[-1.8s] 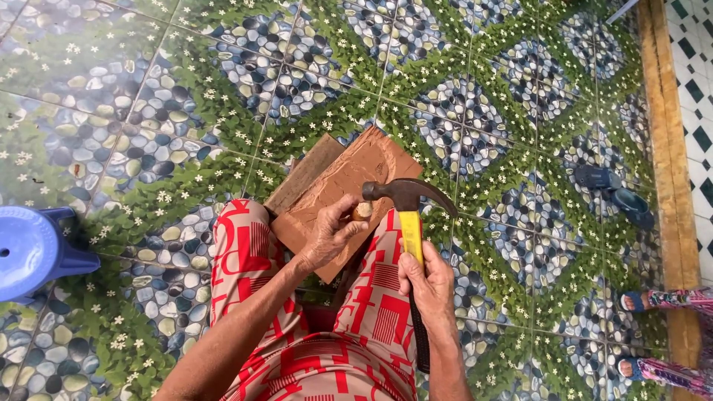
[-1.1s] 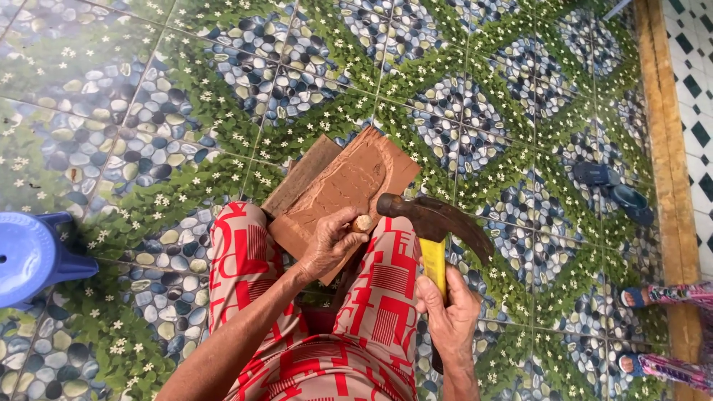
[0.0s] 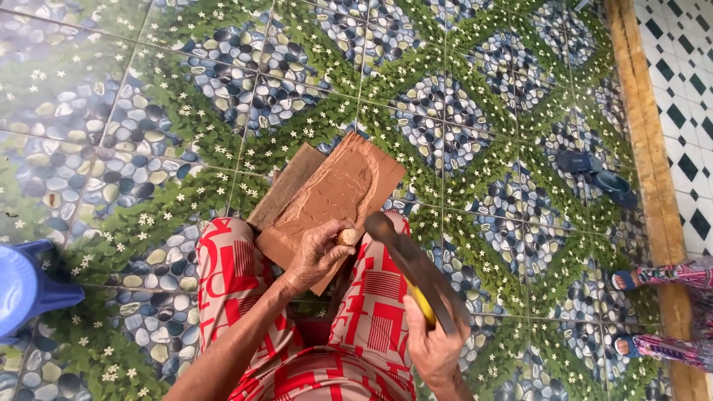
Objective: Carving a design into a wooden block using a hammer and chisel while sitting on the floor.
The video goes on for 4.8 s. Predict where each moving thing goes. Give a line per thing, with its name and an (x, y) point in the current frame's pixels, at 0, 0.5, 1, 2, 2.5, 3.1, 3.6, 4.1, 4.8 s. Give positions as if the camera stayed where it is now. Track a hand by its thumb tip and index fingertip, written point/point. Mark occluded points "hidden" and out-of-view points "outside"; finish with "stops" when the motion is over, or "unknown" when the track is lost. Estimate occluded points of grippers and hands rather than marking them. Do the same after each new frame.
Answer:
claw hammer with yellow and black handle: (422, 299) (406, 311) (421, 278) (363, 225) (373, 196) (417, 258) (399, 246) (400, 252) (384, 238)
wooden-handled chisel: (343, 237) (338, 245) (337, 264) (323, 291) (328, 246) (337, 205) (337, 204) (341, 201) (344, 213)
carved reddish wooden block: (331, 207) (331, 207) (331, 207) (322, 201) (312, 182) stops
left hand: (354, 247)/(355, 230) (349, 250)/(343, 254) (347, 262)/(346, 265) (336, 288)/(332, 290) (348, 246)/(337, 239) (345, 212)/(334, 216) (347, 210)/(339, 213) (352, 211)/(343, 205) (347, 220)/(356, 195)
right hand: (408, 302)/(418, 287) (398, 317)/(395, 307) (406, 285)/(394, 276) (350, 233)/(352, 228) (357, 196)/(360, 192) (409, 266)/(400, 256) (401, 254)/(385, 246) (401, 263)/(384, 254) (384, 256)/(373, 248)

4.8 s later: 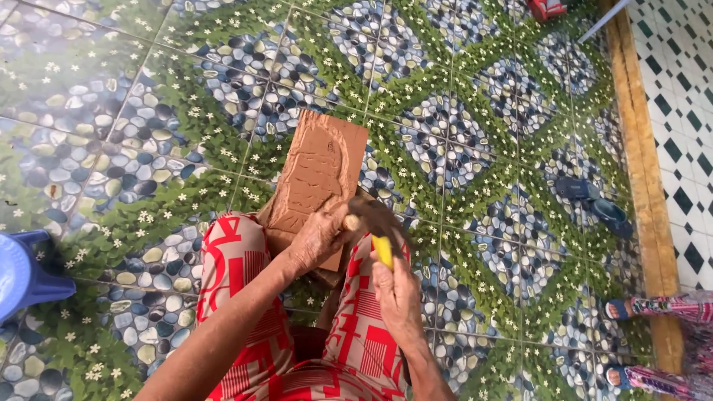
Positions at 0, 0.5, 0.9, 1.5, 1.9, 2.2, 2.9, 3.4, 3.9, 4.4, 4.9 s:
claw hammer with yellow and black handle: (384, 251) (387, 265) (388, 262) (415, 295) (429, 310) (437, 313) (417, 293) (430, 298) (437, 301) (436, 309) (430, 306)
wooden-handled chisel: (346, 223) (349, 221) (341, 219) (359, 246) (369, 247) (376, 247) (372, 240) (374, 243) (376, 240) (380, 248) (373, 246)
left hand: (349, 230)/(359, 206) (360, 230)/(357, 225) (360, 227)/(355, 221) (374, 241)/(362, 248) (379, 239)/(375, 246) (388, 238)/(380, 246) (383, 239)/(381, 241) (379, 246)/(384, 244) (387, 241)/(383, 241) (388, 248)/(384, 247) (383, 244)/(376, 247)
right hand: (383, 269)/(373, 260) (382, 281)/(376, 266) (385, 278)/(372, 266) (409, 307)/(408, 287) (420, 325)/(416, 304) (430, 327)/(416, 318) (410, 308)/(397, 302) (425, 312)/(411, 312) (433, 314)/(416, 312) (429, 322)/(415, 319) (424, 320)/(409, 317)

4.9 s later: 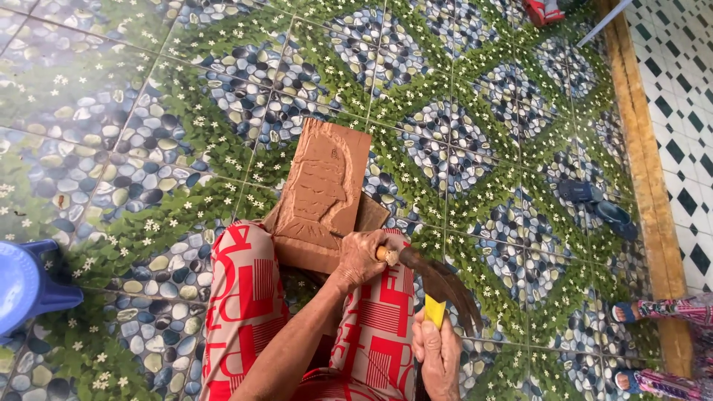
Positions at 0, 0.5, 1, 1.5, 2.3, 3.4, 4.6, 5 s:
claw hammer with yellow and black handle: (435, 310) (435, 306) (429, 306) (447, 320) (439, 314) (422, 309) stops
left hand: (387, 248)/(380, 251) (383, 231)/(373, 243) (392, 255)/(387, 252) (385, 247)/(377, 254) (383, 241)/(372, 249) (384, 264)/(379, 259) (380, 256)/(377, 251) (382, 253)/(377, 249)
right hand: (428, 324)/(413, 321) (425, 318)/(414, 307) (423, 321)/(410, 313) (439, 336)/(428, 319) (430, 323)/(418, 314) (419, 325)/(409, 312) (420, 322)/(407, 315) (421, 324)/(413, 309)

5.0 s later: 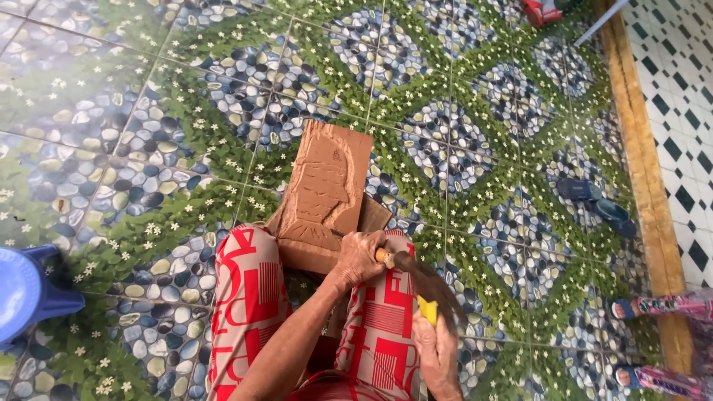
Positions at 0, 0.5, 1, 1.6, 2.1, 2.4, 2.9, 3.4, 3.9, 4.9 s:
claw hammer with yellow and black handle: (428, 310) (444, 325) (445, 328) (436, 322) (442, 328) (433, 330) (432, 330) (421, 311) (419, 307) (435, 307)
wooden-handled chisel: (377, 253) (380, 263) (383, 265) (384, 266) (383, 267) (386, 272) (382, 268) (375, 255) stops
left hand: (384, 255)/(379, 251) (388, 264)/(384, 261) (388, 266)/(385, 266) (389, 271)/(387, 265) (389, 273)/(390, 266) (394, 273)/(390, 267) (388, 273)/(384, 265) (381, 258)/(377, 254) (381, 254)/(383, 250) (387, 253)/(381, 250)
right hand: (424, 326)/(416, 310) (440, 342)/(425, 333) (438, 342)/(426, 330) (434, 334)/(420, 333) (437, 340)/(422, 337) (430, 345)/(415, 343) (427, 342)/(413, 340) (417, 324)/(405, 317) (415, 321)/(407, 312) (432, 321)/(416, 318)

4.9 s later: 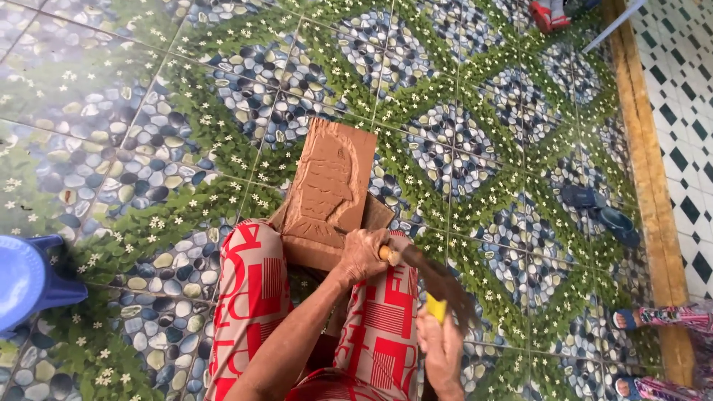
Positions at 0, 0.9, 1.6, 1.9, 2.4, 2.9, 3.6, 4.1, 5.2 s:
claw hammer with yellow and black handle: (437, 307) (451, 318) (437, 316) (424, 302) (429, 300) (445, 305) (434, 315) (433, 317) (433, 299)
left hand: (391, 253)/(385, 249) (390, 254)/(386, 252) (397, 259)/(394, 258) (399, 250)/(396, 244) (398, 252)/(390, 247) (389, 248)/(384, 244) (408, 260)/(399, 256) (402, 253)/(400, 252) (388, 244)/(386, 239)
right hand: (434, 321)/(417, 318) (443, 329)/(428, 331) (437, 329)/(421, 329) (424, 319)/(407, 313) (426, 313)/(412, 312) (439, 317)/(424, 316) (431, 327)/(417, 329) (431, 330)/(416, 330) (433, 312)/(417, 314)

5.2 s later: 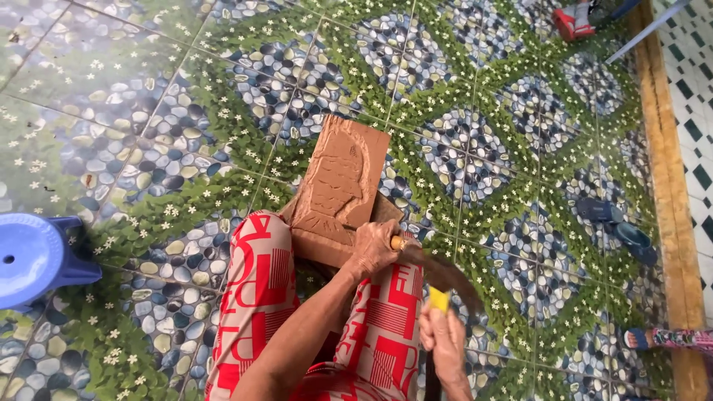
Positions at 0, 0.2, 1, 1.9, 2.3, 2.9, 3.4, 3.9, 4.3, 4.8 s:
claw hammer with yellow and black handle: (439, 300) (451, 309) (472, 318) (439, 308) (452, 313) (456, 320) (438, 310) (459, 317) (449, 314) (410, 292)
wooden-handled chisel: (392, 241) (397, 250) (400, 256) (400, 253) (401, 256) (393, 260) (384, 253) (382, 253) (375, 241) (360, 181)
left hand: (396, 243)/(395, 238) (400, 249)/(402, 248) (405, 259)/(408, 253) (413, 257)/(411, 250) (408, 261)/(409, 255) (399, 261)/(395, 257) (401, 245)/(384, 253) (400, 245)/(382, 253) (395, 235)/(372, 243) (369, 175)/(364, 172)
right hand: (438, 313)/(422, 314) (447, 320)/(431, 321) (462, 328)/(447, 331) (435, 319)/(420, 326) (447, 322)/(432, 324) (441, 327)/(435, 323) (424, 315)/(422, 313) (444, 320)/(442, 318) (435, 316)/(432, 318) (400, 299)/(397, 301)

